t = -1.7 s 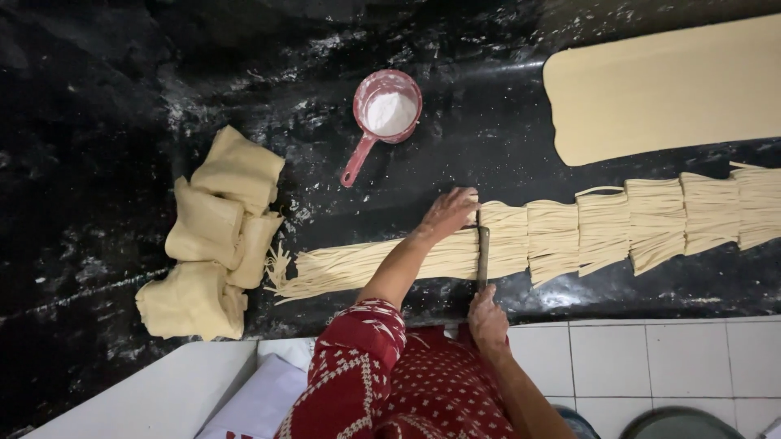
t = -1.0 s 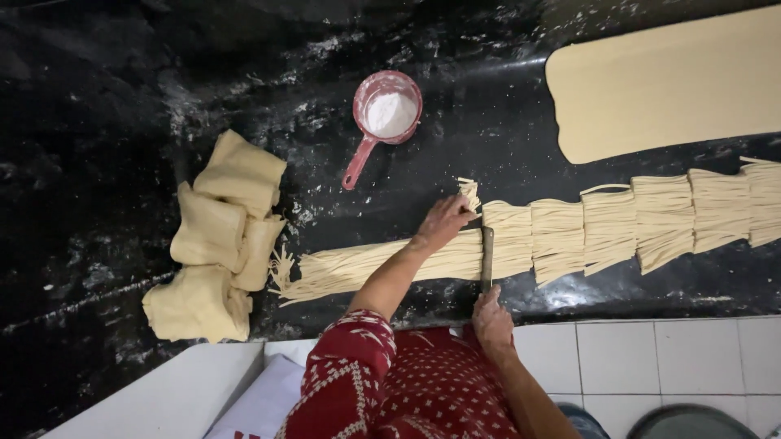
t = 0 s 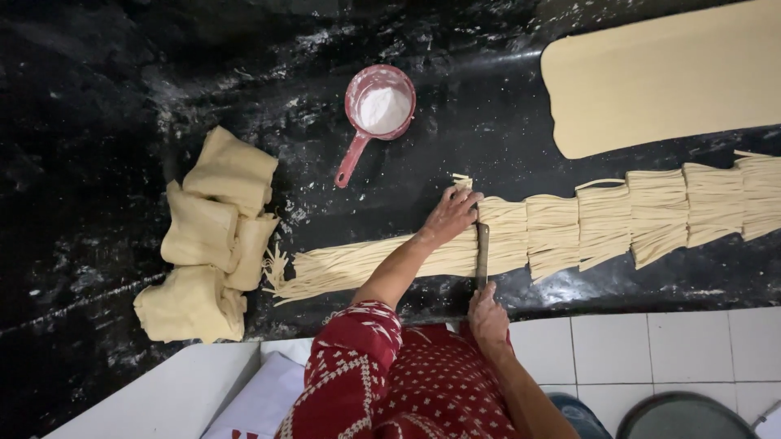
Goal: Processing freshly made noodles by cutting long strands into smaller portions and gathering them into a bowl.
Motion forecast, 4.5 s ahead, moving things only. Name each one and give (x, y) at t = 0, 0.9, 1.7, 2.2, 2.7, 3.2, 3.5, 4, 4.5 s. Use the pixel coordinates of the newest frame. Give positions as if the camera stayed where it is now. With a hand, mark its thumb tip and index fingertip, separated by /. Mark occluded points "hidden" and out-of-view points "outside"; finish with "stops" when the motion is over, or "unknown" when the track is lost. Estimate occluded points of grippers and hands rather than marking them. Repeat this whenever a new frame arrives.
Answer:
metal kitchen knife: (482, 266) (483, 268) (483, 273) (486, 297) (492, 307) (439, 271) (434, 263) stops
small bunch of short noodle trimmings: (464, 190) (464, 193) (460, 163) (450, 159) stops
left hand: (471, 212)/(468, 215) (463, 184)/(466, 178) (461, 172)/(463, 148) (473, 258)/(468, 211) (467, 271)/(467, 223) (428, 277)/(420, 230) (426, 277)/(419, 239) stops
right hand: (474, 294)/(491, 285) (475, 296)/(492, 287) (475, 301)/(491, 292) (485, 323)/(492, 321) (491, 332)/(496, 328) (438, 300)/(448, 285) (433, 291)/(445, 277) (434, 293)/(449, 279) (435, 290)/(452, 278)

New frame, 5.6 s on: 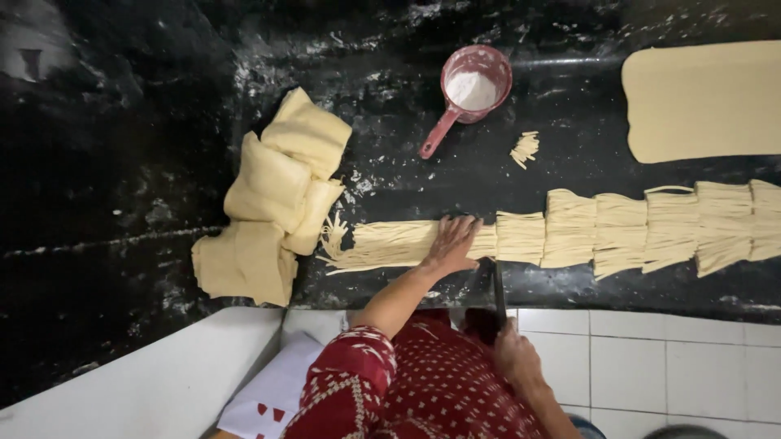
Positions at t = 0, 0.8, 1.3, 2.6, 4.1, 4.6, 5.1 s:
metal kitchen knife: (500, 305) (453, 248) (452, 251) (451, 291) (413, 248) (414, 253) (413, 278)
left hand: (477, 267)/(481, 219) (445, 262)/(444, 229) (443, 262)/(442, 235) (403, 269)/(396, 223) (404, 260)/(398, 229) (397, 258)/(397, 231) (396, 258)/(400, 226)
right hand: (487, 334)/(504, 328) (449, 280)/(461, 265) (446, 281)/(461, 266) (449, 328)/(456, 307) (407, 276)/(420, 267) (409, 280)/(424, 268) (406, 308)/(422, 295)

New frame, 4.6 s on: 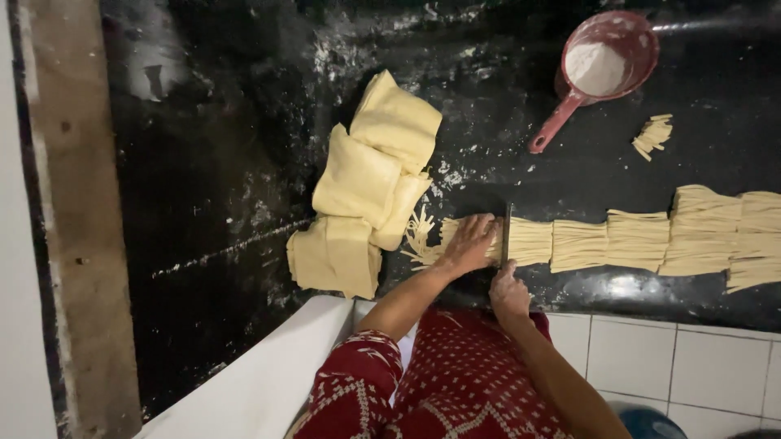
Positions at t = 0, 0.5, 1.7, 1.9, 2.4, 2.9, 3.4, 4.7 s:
metal kitchen knife: (505, 248) (503, 273) (464, 254) (463, 254) (462, 256) (457, 247) (459, 248) (464, 262)
left hand: (491, 257)/(494, 229) (492, 257)/(498, 223) (460, 262)/(455, 221) (457, 266)/(452, 228) (457, 263)/(453, 231) (454, 238)/(453, 227) (451, 236)/(453, 230) (453, 238)/(442, 226)
right hand: (500, 277)/(517, 264) (495, 305)/(511, 292) (457, 281)/(469, 267) (455, 283)/(466, 269) (456, 285)/(470, 271) (450, 280)/(464, 262) (452, 277)/(467, 261) (459, 285)/(473, 267)

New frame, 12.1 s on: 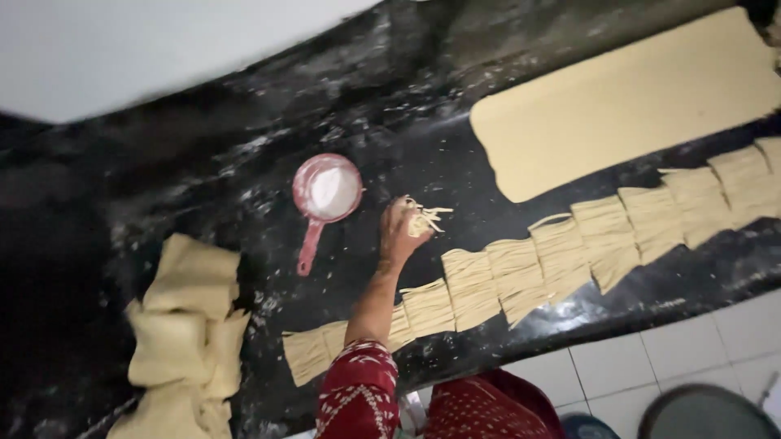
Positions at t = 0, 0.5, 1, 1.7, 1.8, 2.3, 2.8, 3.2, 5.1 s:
metal kitchen knife: hidden hidden (575, 271) (402, 144) (401, 155) stops
small bunch of short noodle trimmings: hidden (432, 206) (425, 195) (424, 190) (417, 193) (412, 196) (593, 168) outside hidden
clump of ragged noodle ends: (422, 221) (432, 204) (425, 195) (424, 190) (417, 193) (412, 196) (593, 168) outside hidden
left hand: (432, 229)/(415, 207) (443, 216)/(435, 194) (442, 215)/(414, 180) (428, 201)/(410, 179) (416, 204)/(401, 184) (407, 194)/(399, 182) (591, 167)/(590, 143) outside (430, 221)/(428, 219)

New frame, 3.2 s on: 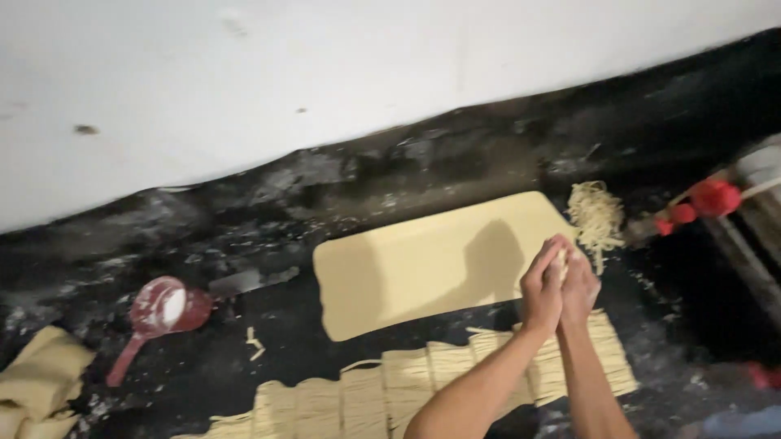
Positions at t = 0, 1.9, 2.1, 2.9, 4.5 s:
left hand: (557, 258)/(564, 243) (261, 350)/(259, 348) (280, 324)/(277, 324) (496, 279)/(489, 272) (451, 430)/(457, 428)

